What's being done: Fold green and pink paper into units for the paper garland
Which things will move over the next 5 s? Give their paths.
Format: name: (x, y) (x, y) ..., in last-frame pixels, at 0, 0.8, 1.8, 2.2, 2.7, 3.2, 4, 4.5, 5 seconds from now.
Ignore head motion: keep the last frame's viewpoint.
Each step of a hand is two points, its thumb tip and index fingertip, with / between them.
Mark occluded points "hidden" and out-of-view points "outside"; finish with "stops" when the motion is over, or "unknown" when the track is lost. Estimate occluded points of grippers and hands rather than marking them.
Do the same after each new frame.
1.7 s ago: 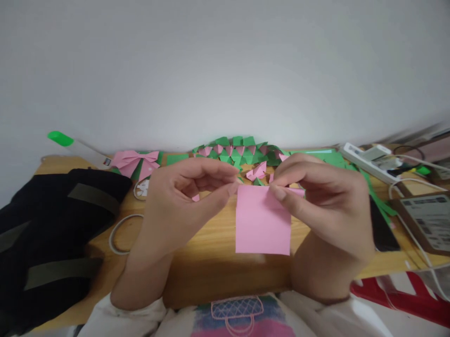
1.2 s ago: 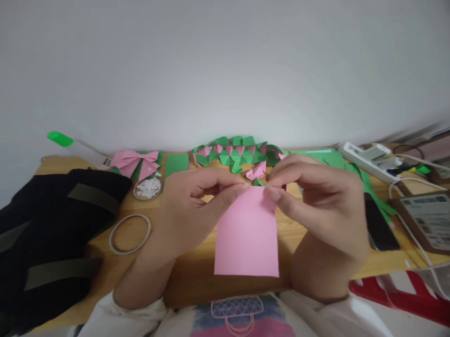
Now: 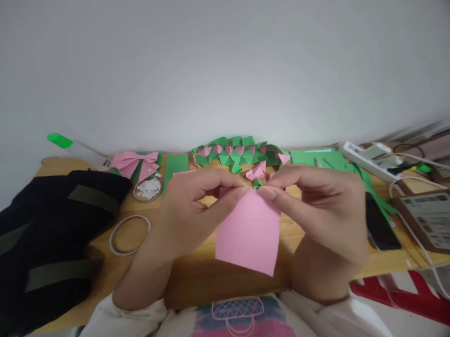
pink paper sheet: (249, 227) (251, 195) (241, 169) (241, 171) (241, 172) (242, 172) (241, 172) (244, 173) (248, 179)
left hand: (243, 185)/(249, 198) (236, 183)/(238, 168) (232, 182)/(234, 162) (226, 178)/(232, 165) (231, 180)/(233, 163) (231, 178)/(231, 163) (228, 178)/(232, 164) (230, 178)/(236, 170) (226, 180)/(240, 179)
right hand: (259, 190)/(265, 202) (287, 181)/(279, 156) (256, 183)/(261, 199) (254, 181)/(260, 199) (254, 181)/(262, 199) (254, 180)/(263, 200) (255, 177)/(259, 192) (255, 180)/(264, 199) (238, 200)/(249, 214)

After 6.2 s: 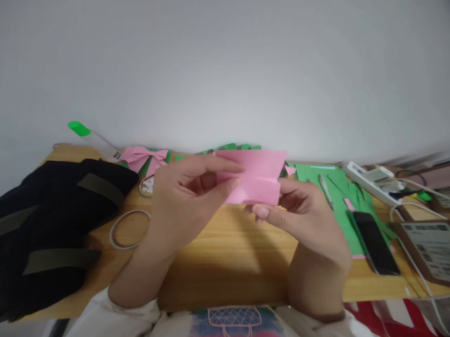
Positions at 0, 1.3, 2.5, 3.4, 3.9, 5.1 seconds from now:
pink paper sheet: (252, 177) (275, 180) (274, 178) (261, 172) (250, 174) (241, 201)
left hand: (237, 179)/(245, 169) (258, 193)/(261, 166) (253, 187)/(257, 172) (250, 185)/(246, 169) (248, 184)/(249, 174) (237, 169)/(243, 166)
right hand: (250, 206)/(257, 211) (272, 187)/(275, 187) (262, 191)/(270, 202) (261, 189)/(265, 201) (258, 195)/(268, 208) (257, 207)/(255, 194)

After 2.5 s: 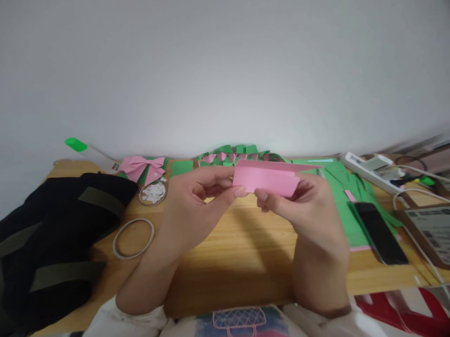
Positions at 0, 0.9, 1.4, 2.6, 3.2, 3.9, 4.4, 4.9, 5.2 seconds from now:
pink paper sheet: (266, 178) (253, 172) (243, 176) (235, 203) (242, 207) (248, 207) (249, 210) stops
left hand: (246, 188)/(248, 173) (243, 186)/(237, 171) (242, 186)/(241, 175) (229, 171)/(235, 169) (248, 204)/(256, 180) (255, 205)/(258, 181) (249, 195)/(261, 183) (247, 191)/(255, 175) (249, 191)/(255, 177)
right hand: (255, 191)/(263, 201) (254, 189)/(259, 200) (252, 195)/(262, 207) (252, 207)/(248, 195) (262, 201)/(268, 186) (265, 187)/(273, 193) (265, 191)/(276, 195) (265, 195)/(278, 197) (261, 193)/(266, 173)

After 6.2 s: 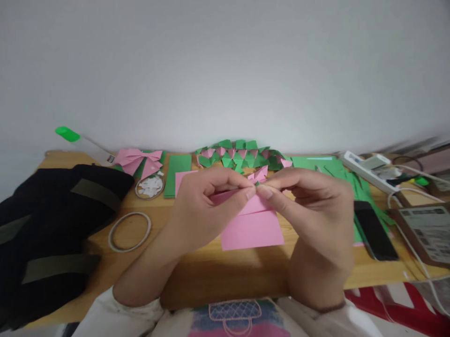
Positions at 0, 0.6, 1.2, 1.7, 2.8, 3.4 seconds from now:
pink paper sheet: (251, 215) (265, 207) (258, 223) (263, 229) (275, 333) (259, 275)
left hand: (251, 187)/(257, 195) (234, 179)/(241, 181) (236, 187)/(241, 195) (222, 253)/(195, 197) outside (247, 278)/(262, 285)
right hand: (258, 189)/(261, 194) (284, 178)/(289, 182) (290, 199)/(294, 211) (302, 240)/(301, 243) outside/(298, 324) (254, 284)/(260, 280)

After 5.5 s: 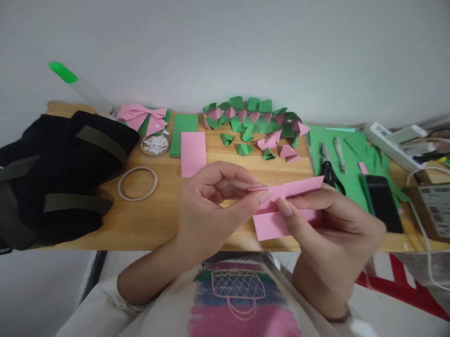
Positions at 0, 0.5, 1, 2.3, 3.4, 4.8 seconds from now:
pink paper sheet: (283, 210) (284, 214) (290, 212) (273, 201) (271, 194) (255, 184)
left hand: (267, 193)/(257, 186) (270, 197)/(264, 190) (254, 183)/(268, 171) (252, 177)/(255, 188) (249, 172)/(253, 181) (233, 161)/(233, 168)

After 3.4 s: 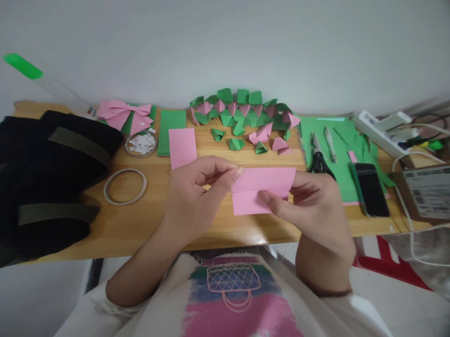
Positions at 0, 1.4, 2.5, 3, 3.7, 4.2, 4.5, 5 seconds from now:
pink paper sheet: (262, 191) (245, 181) (235, 188) stops
left hand: (238, 169)/(242, 178) (221, 158)/(222, 166) (223, 191)/(226, 193) (222, 193)/(224, 194) (209, 201)/(221, 199) (222, 223)/(227, 197) stops
right hand: (259, 193)/(259, 198) (257, 184)/(257, 160) (245, 195)/(238, 194) (242, 199)/(238, 198) (241, 188)/(241, 191) stops

